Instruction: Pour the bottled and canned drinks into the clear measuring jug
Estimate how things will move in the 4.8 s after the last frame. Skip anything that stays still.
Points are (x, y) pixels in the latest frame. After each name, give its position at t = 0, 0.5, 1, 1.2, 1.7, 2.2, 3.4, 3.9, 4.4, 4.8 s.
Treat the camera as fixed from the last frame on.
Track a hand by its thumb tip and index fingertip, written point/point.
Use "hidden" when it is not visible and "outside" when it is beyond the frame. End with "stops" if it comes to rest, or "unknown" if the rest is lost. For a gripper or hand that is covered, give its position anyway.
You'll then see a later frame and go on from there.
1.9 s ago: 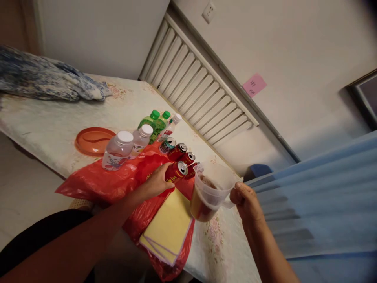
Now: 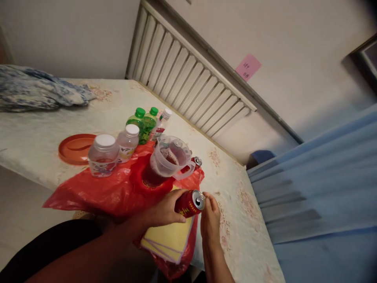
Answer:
red drink can with yellow lettering: (190, 204) (202, 202) (205, 201) (206, 202) (208, 202) (217, 185) (213, 179) stops
left hand: (184, 219)/(192, 192) (193, 215)/(198, 195) (194, 214)/(200, 194) (193, 215)/(198, 193) (193, 217)/(199, 196) (190, 211)/(194, 195) (186, 212)/(191, 197) stops
right hand: (205, 197)/(204, 193) (191, 212)/(197, 200) (194, 210)/(200, 201) (196, 211)/(201, 202) (199, 210)/(204, 203) (212, 188)/(217, 187) (204, 183)/(208, 182) stops

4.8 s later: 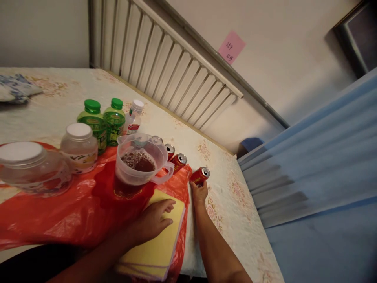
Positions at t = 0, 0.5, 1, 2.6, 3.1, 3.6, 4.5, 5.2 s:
red drink can with yellow lettering: (178, 163) (178, 163) (178, 163) (178, 163) (178, 163) (179, 162) (180, 203) (178, 213)
left hand: (169, 220)/(176, 203) (169, 220)/(175, 204) (169, 219)/(175, 203) (168, 217)/(174, 202) (165, 216)/(172, 203) (163, 217)/(170, 203) (170, 219)/(174, 192) (169, 230)/(178, 202)
right hand: (192, 180)/(198, 178) (192, 180)/(197, 179) (192, 180)/(197, 179) (196, 194)/(202, 189) (185, 180)/(191, 173) (176, 163)/(186, 155) (184, 211)/(193, 190) (191, 206)/(190, 203)

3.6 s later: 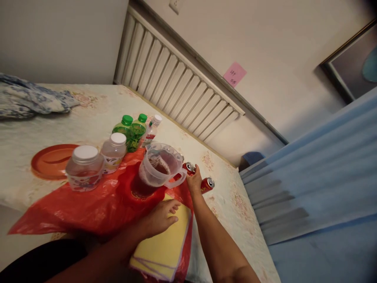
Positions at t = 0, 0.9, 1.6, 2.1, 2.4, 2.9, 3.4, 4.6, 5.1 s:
red drink can with yellow lettering: (187, 170) (189, 206) (188, 214) (188, 216) (188, 216) (188, 215) (188, 216) (185, 218) (185, 218)
left hand: (174, 218)/(180, 207) (180, 221)/(184, 196) (180, 230)/(188, 205) (180, 232)/(189, 207) (180, 232)/(189, 206) (179, 231)/(187, 206) (179, 232)/(187, 205) (177, 236)/(187, 208) (177, 236)/(187, 207)
right hand: (185, 171)/(194, 164) (195, 212)/(202, 195) (202, 207)/(200, 206) (200, 208)/(198, 207) (203, 207)/(199, 208) (201, 208)/(199, 209) (207, 207)/(198, 208) (195, 212)/(197, 216) (195, 212)/(198, 216)

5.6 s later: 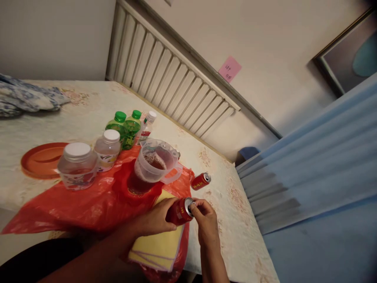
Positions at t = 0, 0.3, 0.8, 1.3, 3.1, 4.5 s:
clear plastic measuring jug: (151, 167) (151, 167) (151, 167) (150, 167) (197, 190) (192, 190)
red drink can with yellow lettering: (180, 211) (179, 211) (175, 210) (169, 210) (157, 178) (156, 178)
left hand: (173, 227)/(183, 202) (170, 228)/(181, 202) (167, 231)/(177, 201) (161, 234)/(172, 199) (153, 192)/(155, 171) (154, 192)/(155, 171)
right hand: (191, 204)/(193, 208) (191, 203)/(192, 206) (189, 178)/(185, 176) (177, 163)/(176, 175) (221, 168)/(228, 183) (210, 167)/(219, 179)

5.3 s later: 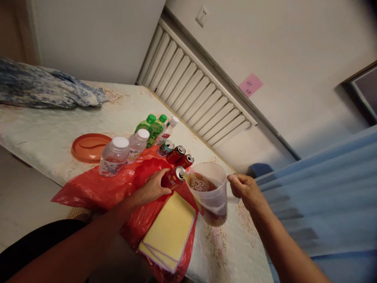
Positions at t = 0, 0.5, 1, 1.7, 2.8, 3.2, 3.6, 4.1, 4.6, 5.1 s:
clear plastic measuring jug: (209, 193) (210, 194) (210, 195) (210, 195) (209, 195) (208, 194) (207, 194) (208, 183) (184, 167) (171, 166)
red drink can with yellow lettering: (173, 178) (173, 178) (173, 178) (173, 178) (173, 178) (173, 179) (173, 179) (176, 187) (180, 216) (182, 218)
right hand: (227, 175)/(237, 188) (227, 176)/(238, 188) (227, 176)/(238, 189) (227, 176)/(237, 189) (226, 176)/(237, 189) (225, 176)/(236, 189) (226, 178)/(233, 191) (239, 172)/(241, 188) (216, 161)/(214, 173) (198, 166)/(196, 175)

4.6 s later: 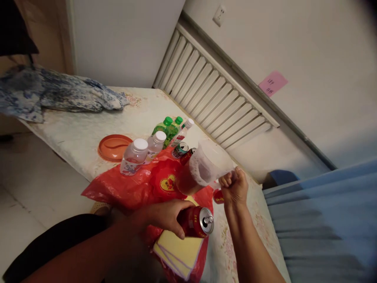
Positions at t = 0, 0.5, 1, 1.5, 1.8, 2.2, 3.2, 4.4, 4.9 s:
clear plastic measuring jug: (200, 171) (186, 168) stops
red drink can with yellow lettering: (196, 222) (197, 223) (204, 218) (212, 213) (214, 219) (231, 218) hidden (235, 206) hidden
left hand: (184, 243)/(200, 210) (184, 245)/(198, 215) (194, 237)/(206, 207) (203, 227)/(213, 203) (206, 233)/(217, 211) (206, 226)/(211, 207) (203, 226)/(207, 211) stops
right hand: (236, 166)/(232, 178) (214, 170)/(212, 179) (225, 190)/(218, 187) (213, 228)/(216, 210) (207, 230)/(212, 217) (229, 221)/(232, 219) unknown

